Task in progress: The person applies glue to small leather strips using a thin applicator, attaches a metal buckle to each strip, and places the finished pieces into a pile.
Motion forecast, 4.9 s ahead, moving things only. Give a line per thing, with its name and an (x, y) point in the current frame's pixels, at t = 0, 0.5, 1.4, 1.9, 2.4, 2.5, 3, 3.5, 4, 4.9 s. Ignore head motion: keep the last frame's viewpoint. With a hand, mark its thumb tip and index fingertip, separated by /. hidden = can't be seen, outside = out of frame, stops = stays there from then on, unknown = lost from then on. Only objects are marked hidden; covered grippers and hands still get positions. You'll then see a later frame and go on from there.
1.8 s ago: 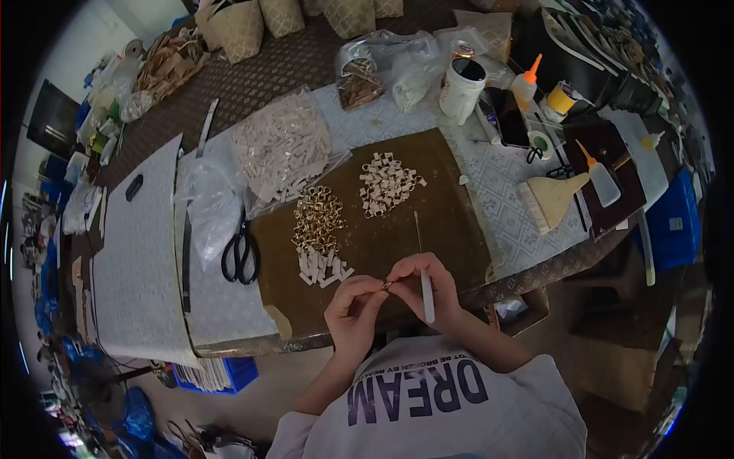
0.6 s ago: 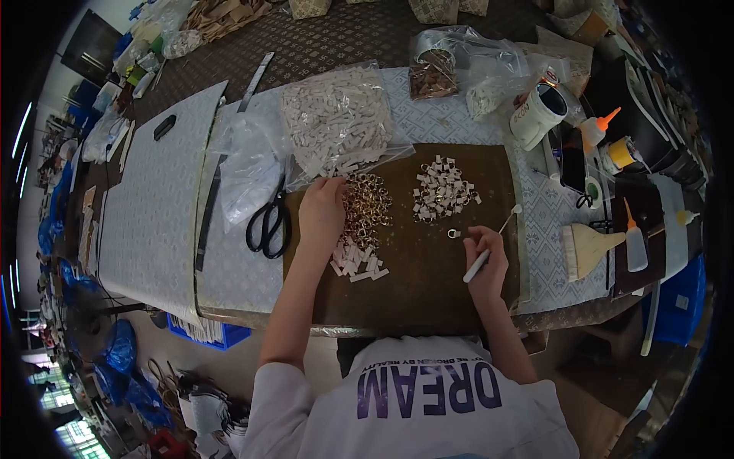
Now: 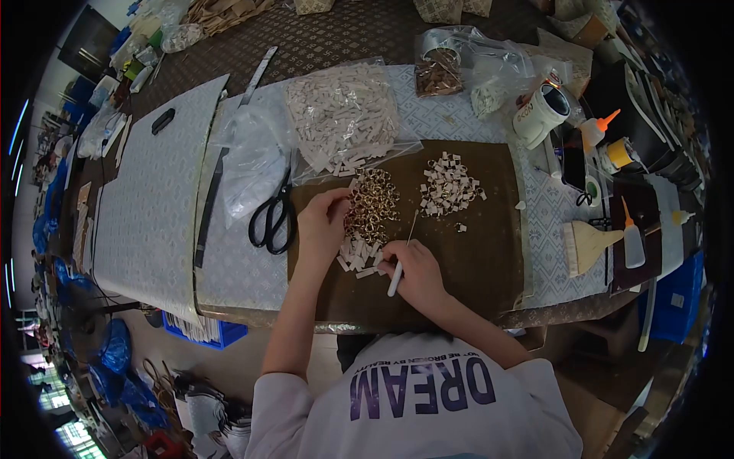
thin white-handled glue applicator: (400, 265) (437, 260) (443, 266) (457, 261) (460, 262) (460, 262) (460, 274) (461, 271) (561, 213) (543, 242)
gold metal buckle: (349, 195) (385, 257) (411, 264) (406, 265) (415, 272) (415, 274) (422, 278) (430, 271) (435, 267) (443, 268)
small cream leather strip: (380, 269) (397, 258) (416, 265) (419, 265) (424, 270) (425, 272) (423, 278) (431, 271) (436, 267) (446, 267)
left hand: (344, 202)/(348, 195) (376, 253)/(386, 248) (407, 268)/(412, 259) (395, 269)/(399, 261) (405, 275)/(414, 266) (404, 275)/(415, 265) (414, 279)/(419, 267) (420, 277)/(422, 266) (427, 270)/(429, 262) (434, 270)/(437, 260)
right hand: (385, 267)/(391, 255) (410, 258)/(423, 249) (415, 274)/(428, 260) (433, 266)/(443, 254) (436, 267)/(445, 256) (437, 271)/(445, 259) (433, 278)/(442, 265) (436, 272)/(445, 264) (551, 205)/(545, 209) (543, 234)/(520, 245)

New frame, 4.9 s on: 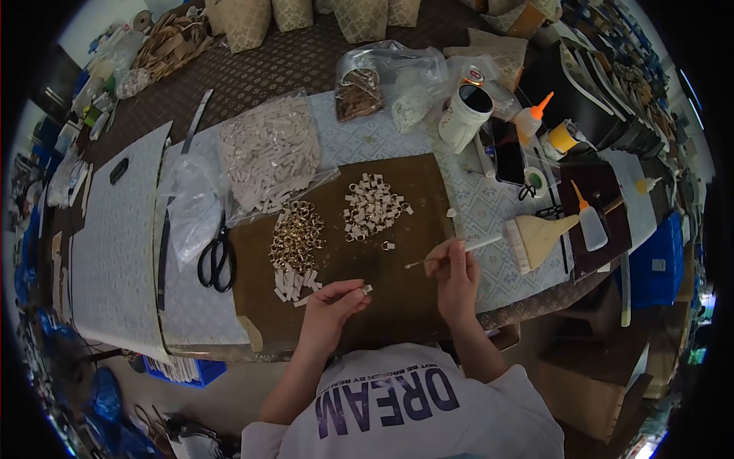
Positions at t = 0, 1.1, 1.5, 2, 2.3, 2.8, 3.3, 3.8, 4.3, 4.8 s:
thin white-handled glue applicator: (464, 249) (429, 275) (411, 280) (397, 294) (395, 296) (392, 290) (334, 279) (317, 278) (329, 282) (416, 276)
gold metal buckle: (366, 289) (366, 294) (362, 290) (364, 295) (363, 295) (351, 300) (309, 305) (297, 301) (298, 300) (357, 273)
small cream leather strip: (368, 288) (368, 293) (364, 289) (366, 294) (365, 295) (353, 299) (310, 305) (299, 301) (300, 299) (360, 273)
small cream leather strip: hidden hidden hidden hidden hidden hidden hidden (299, 280) (314, 280) (390, 270)
left hand: (356, 292)/(359, 282) (354, 297)/(357, 289) (349, 295)/(352, 287) (354, 297)/(349, 290) (353, 297)/(339, 297) (343, 301)/(327, 307) (300, 309)/(288, 323) (286, 308)/(273, 322) (287, 308)/(275, 323) (353, 279)/(348, 275)
right hand: (462, 242)/(438, 256) (411, 262)/(406, 256) (385, 276)/(385, 268) (371, 299)/(376, 286) (369, 299)/(374, 288) (365, 290)/(368, 280) (322, 279)/(319, 272) (315, 283)/(305, 278) (331, 283)/(320, 279) (397, 273)/(406, 268)

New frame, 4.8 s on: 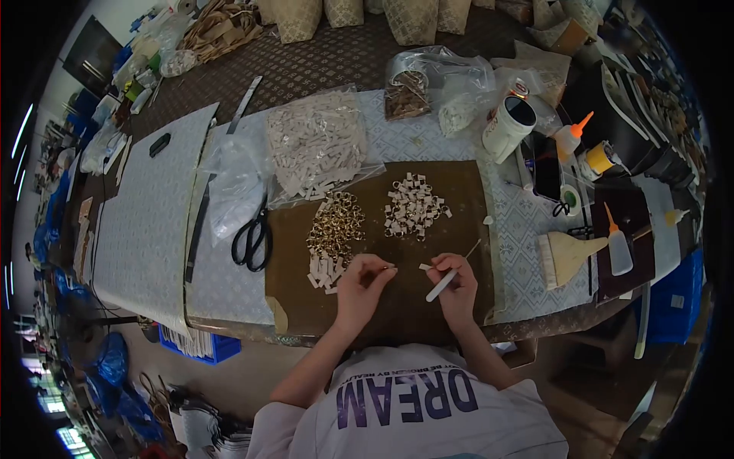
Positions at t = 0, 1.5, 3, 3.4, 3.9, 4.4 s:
thin white-handled glue applicator: (450, 277) (422, 284) (515, 221) (498, 263) (474, 270) (469, 292)
gold metal buckle: (392, 267) (404, 247) stops
small cream leather strip: (395, 269) (406, 250) stops
small cream leather strip: (425, 267) (390, 281) (411, 287) (415, 282) (415, 286) (413, 289)
gold metal buckle: hidden (389, 283) (408, 288) (413, 283) (412, 287) (410, 289)
left hand: (388, 272)/(384, 268) (381, 283)/(386, 273) (396, 290)/(399, 281) (401, 283)/(406, 274) (399, 287)/(406, 278) (402, 289)/(406, 280)
right hand: (432, 272)/(440, 267) (401, 283)/(408, 277) (504, 215)/(502, 218) (494, 253)/(473, 271) (460, 265)/(442, 286) (447, 279)/(444, 270)

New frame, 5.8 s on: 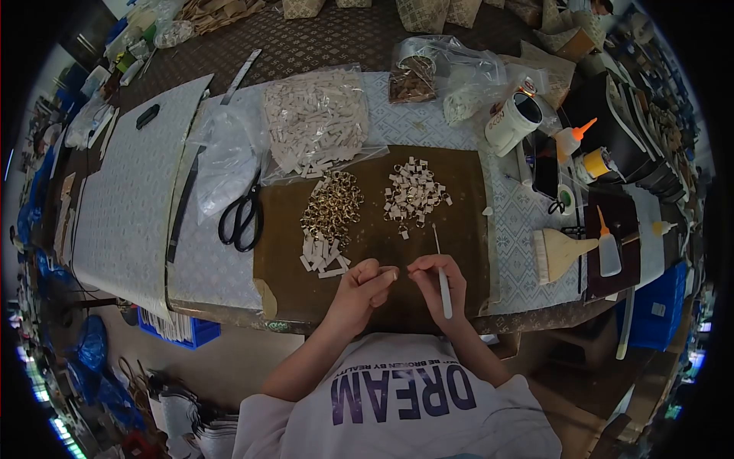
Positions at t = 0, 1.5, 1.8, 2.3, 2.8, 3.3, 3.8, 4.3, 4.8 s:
thin white-handled glue applicator: (443, 281) (429, 274) (433, 255) (405, 271) (439, 262) (441, 261) (439, 264) (436, 272) (508, 247)
small cream leather strip: (396, 274) (399, 272) (409, 240) (408, 237) (408, 237) hidden hidden hidden hidden
gold metal buckle: (393, 274) (398, 273) (404, 236) (404, 233) (404, 233) hidden hidden hidden hidden
small cream leather strip: hidden hidden hidden (370, 270) (402, 251) (401, 257) (397, 265) (402, 269) (406, 267)
gold metal buckle: hidden hidden hidden hidden hidden (392, 257) (395, 266) (400, 270) (405, 265)
left hand: (388, 274)/(364, 283) (392, 280)/(394, 273) (337, 248)/(336, 239) (359, 274)/(362, 271) (346, 236)/(346, 226) (382, 255)/(391, 248) (388, 265)/(398, 254) (395, 270)/(398, 261) (398, 271)/(399, 259)
right hand: (417, 273)/(420, 265) (404, 269)/(416, 264) (422, 239)/(426, 239) (383, 267)/(394, 264) (413, 252)/(428, 250) (415, 257)/(429, 253) (413, 264)/(424, 257) (409, 270)/(420, 262) (498, 228)/(500, 221)

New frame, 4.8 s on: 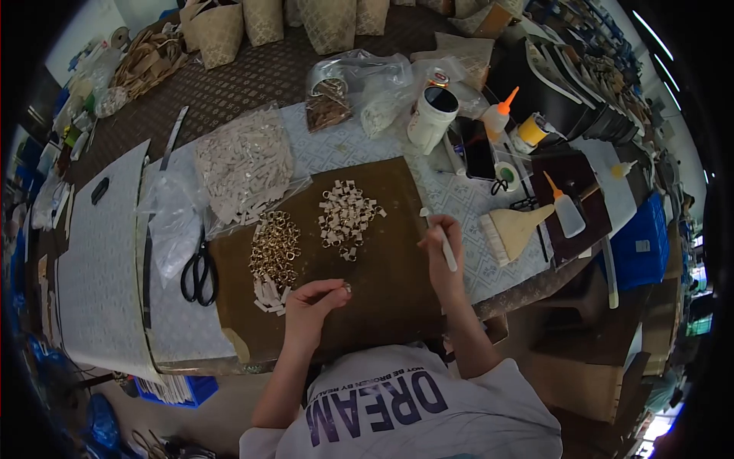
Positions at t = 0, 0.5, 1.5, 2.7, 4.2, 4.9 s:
thin white-handled glue applicator: (445, 243) (450, 209) (408, 259) (391, 288) (380, 288) (376, 271)
left hand: (340, 294)/(339, 283) (342, 295)/(344, 285) (340, 294)/(346, 283) (338, 294)/(333, 292) (344, 302)/(343, 293) (328, 271)/(328, 264)
right hand: (428, 228)/(430, 220) (437, 206)/(439, 209) (395, 256)/(383, 273) (362, 291)/(365, 280) (356, 294)/(363, 284) (357, 270)/(368, 264)

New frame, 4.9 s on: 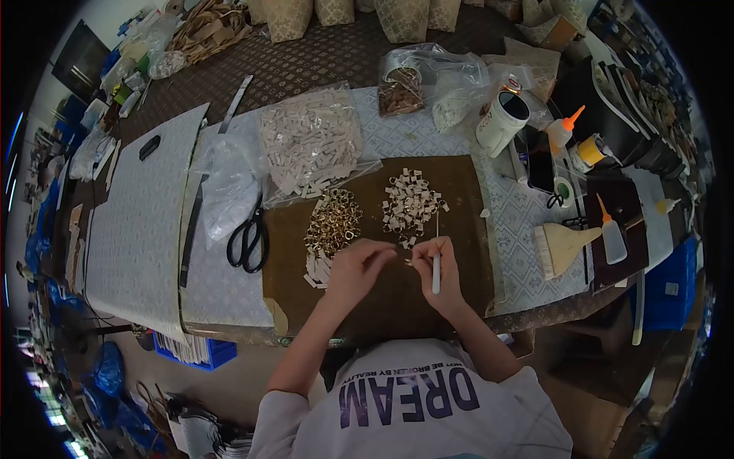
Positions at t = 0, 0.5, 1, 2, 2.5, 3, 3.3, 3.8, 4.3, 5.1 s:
thin white-handled glue applicator: (436, 263) (449, 244) (387, 289) (369, 292) (371, 290) (403, 275) (411, 278) (430, 283) (436, 279) (517, 218)
small cream leather strip: (409, 262) (421, 239) hidden hidden hidden hidden hidden hidden hidden hidden
gold metal buckle: (407, 263) (418, 239) hidden hidden hidden hidden hidden hidden hidden hidden
gold metal buckle: hidden hidden hidden (317, 260) (330, 274) (364, 278) (372, 283) (396, 281) (408, 278) (418, 278)
small cream leather strip: hidden hidden (352, 287) (347, 290) (352, 287) (370, 276) (377, 282) (399, 282) (410, 277) (420, 277)
left hand: (388, 256)/(389, 249) (356, 238)/(359, 230) (353, 239)/(353, 233) (310, 264)/(313, 254) (322, 276)/(325, 267) (354, 280)/(360, 270) (362, 282)/(371, 272) (387, 285)/(390, 273) (401, 283)/(404, 271) (411, 279)/(411, 271)
right hand: (417, 260)/(429, 255) (431, 237)/(443, 236) (375, 283)/(375, 276) (366, 294)/(363, 290) (366, 293)/(368, 285) (381, 277)/(395, 272) (390, 283)/(402, 277) (406, 283)/(420, 278) (414, 279)/(430, 275) (507, 212)/(505, 217)

